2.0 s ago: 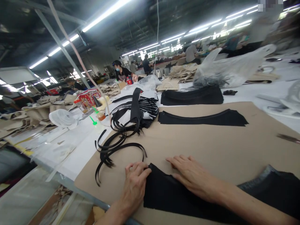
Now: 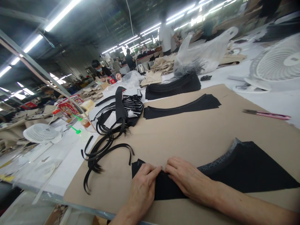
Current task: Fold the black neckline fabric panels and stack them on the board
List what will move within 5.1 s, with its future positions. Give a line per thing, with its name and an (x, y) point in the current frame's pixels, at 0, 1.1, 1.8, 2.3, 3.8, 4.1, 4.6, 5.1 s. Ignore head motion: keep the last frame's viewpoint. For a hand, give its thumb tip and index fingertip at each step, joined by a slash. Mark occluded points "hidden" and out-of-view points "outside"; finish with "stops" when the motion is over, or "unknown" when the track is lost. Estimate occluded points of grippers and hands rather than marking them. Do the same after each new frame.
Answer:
black neckline fabric panel: (217, 174) (217, 175) (209, 193) (209, 193) (205, 195) (206, 196) (206, 197) (204, 199)
left hand: (155, 175)/(165, 168) (156, 191)/(161, 174) (165, 180)/(176, 177) (170, 179)/(177, 176) (172, 190)/(181, 173) (174, 192)/(183, 176) (174, 195)/(182, 176) (172, 198)/(182, 185)
right hand: (171, 174)/(168, 178) (172, 177)/(168, 179) (182, 180)/(180, 176) (184, 178)/(181, 176) (194, 181)/(194, 186) (193, 184)/(194, 187) (196, 182)/(188, 184) (196, 186)/(194, 192)

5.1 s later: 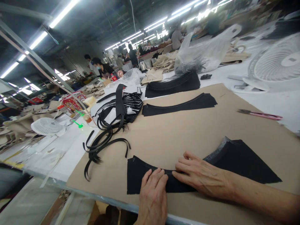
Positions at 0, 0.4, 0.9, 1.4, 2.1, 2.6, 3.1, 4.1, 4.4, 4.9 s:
black neckline fabric panel: (188, 187) (188, 187) (188, 187) (188, 187) (187, 185) (194, 185) (195, 184) (197, 183) (198, 181) (205, 183)
left hand: (161, 185)/(170, 175) (150, 176)/(157, 166) (151, 178)/(158, 167) (151, 177)/(155, 165) (150, 179)/(152, 168) (175, 175)/(183, 169) (177, 173)/(191, 171) (178, 188)/(190, 171) (176, 185)/(190, 171) (192, 179)/(202, 168)
right hand: (182, 176)/(180, 181) (183, 176)/(174, 178) (182, 177)/(176, 180) (182, 177)/(175, 178) (185, 175)/(179, 169) (193, 174)/(189, 171) (197, 173)/(194, 176) (203, 173)/(202, 178) (208, 171)/(209, 173) (215, 172)/(218, 175)

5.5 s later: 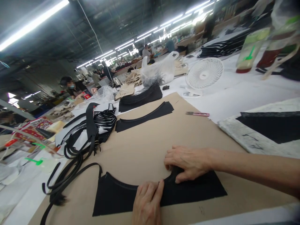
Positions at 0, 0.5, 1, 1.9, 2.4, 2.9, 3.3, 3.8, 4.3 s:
black neckline fabric panel: (166, 193) (174, 193) (178, 192) (152, 198) (151, 198) (158, 195) (160, 195) (161, 192) (163, 190)
left hand: (156, 195)/(164, 180) (167, 185)/(176, 181) (167, 192)/(175, 174) (170, 187)/(180, 171) (169, 186)/(178, 167) (180, 176)/(190, 171) (180, 178)/(189, 165) (179, 179)/(189, 164) (183, 175)/(193, 163)
right hand: (178, 182)/(171, 172) (181, 176)/(181, 177) (186, 172)/(187, 175) (190, 171)/(192, 175) (191, 171)/(189, 169) (194, 167)/(191, 165) (198, 164)/(198, 165) (199, 163)/(197, 161) (200, 160)/(201, 162)

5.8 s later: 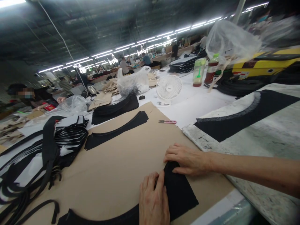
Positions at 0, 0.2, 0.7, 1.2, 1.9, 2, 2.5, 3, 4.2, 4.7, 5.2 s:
black neckline fabric panel: (134, 216) (135, 216) (136, 213) (135, 213) (133, 216) (134, 218) (128, 223) (127, 224) outside (125, 218) (124, 156)
left hand: (159, 186)/(164, 171) (159, 188)/(166, 171) (162, 189)/(166, 172) (162, 188)/(166, 172) (161, 189)/(166, 173) (160, 190)/(166, 173) (154, 198)/(160, 183) (157, 199)/(160, 183) outside/(138, 211) outside/(92, 200) (88, 169)/(96, 165)
right hand: (175, 172)/(166, 165) (175, 171)/(166, 168) (177, 171)/(165, 171) (182, 177)/(164, 167) (186, 169)/(165, 164) (185, 173)/(165, 169) (182, 179)/(163, 174) (181, 182)/(163, 179) (172, 195)/(152, 193) (172, 187)/(163, 188) (142, 131)/(141, 138)

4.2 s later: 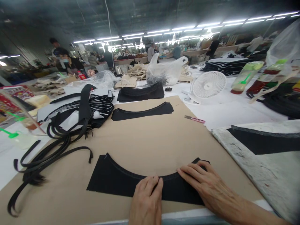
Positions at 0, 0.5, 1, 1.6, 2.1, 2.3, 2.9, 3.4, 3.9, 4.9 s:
black neckline fabric panel: (149, 186) (146, 181) (150, 137) (146, 115) (139, 115) (144, 114) stops
black neckline fabric panel: (279, 143) (279, 143) (279, 143) (279, 143) (279, 143) (279, 143) (279, 143) outside outside outside
left hand: (155, 192)/(162, 179) (110, 178)/(119, 159) (119, 135)/(125, 134) (130, 107)/(135, 105) (151, 116)/(153, 113) (190, 126)/(193, 123) (235, 149)/(239, 140) (239, 150)/(240, 140) (242, 152)/(241, 140) (242, 151)/(241, 140)
right hand: (197, 180)/(177, 171) (194, 174)/(185, 172) (174, 118)/(171, 124) (162, 104)/(159, 106) (248, 132)/(243, 128) (260, 137)/(253, 131) (249, 129)/(243, 127) (245, 126)/(240, 126) (245, 126)/(241, 126) (254, 127)/(248, 127)

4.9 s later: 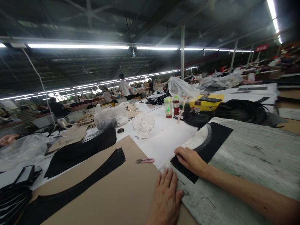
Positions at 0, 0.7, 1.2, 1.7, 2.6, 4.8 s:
black neckline fabric panel: (209, 151) (258, 118) (205, 157) outside outside outside
left hand: (181, 190)/(177, 173) (181, 190)/(178, 175) (182, 193)/(178, 176) outside/(117, 198) unknown
right hand: (178, 156)/(176, 157) outside unknown

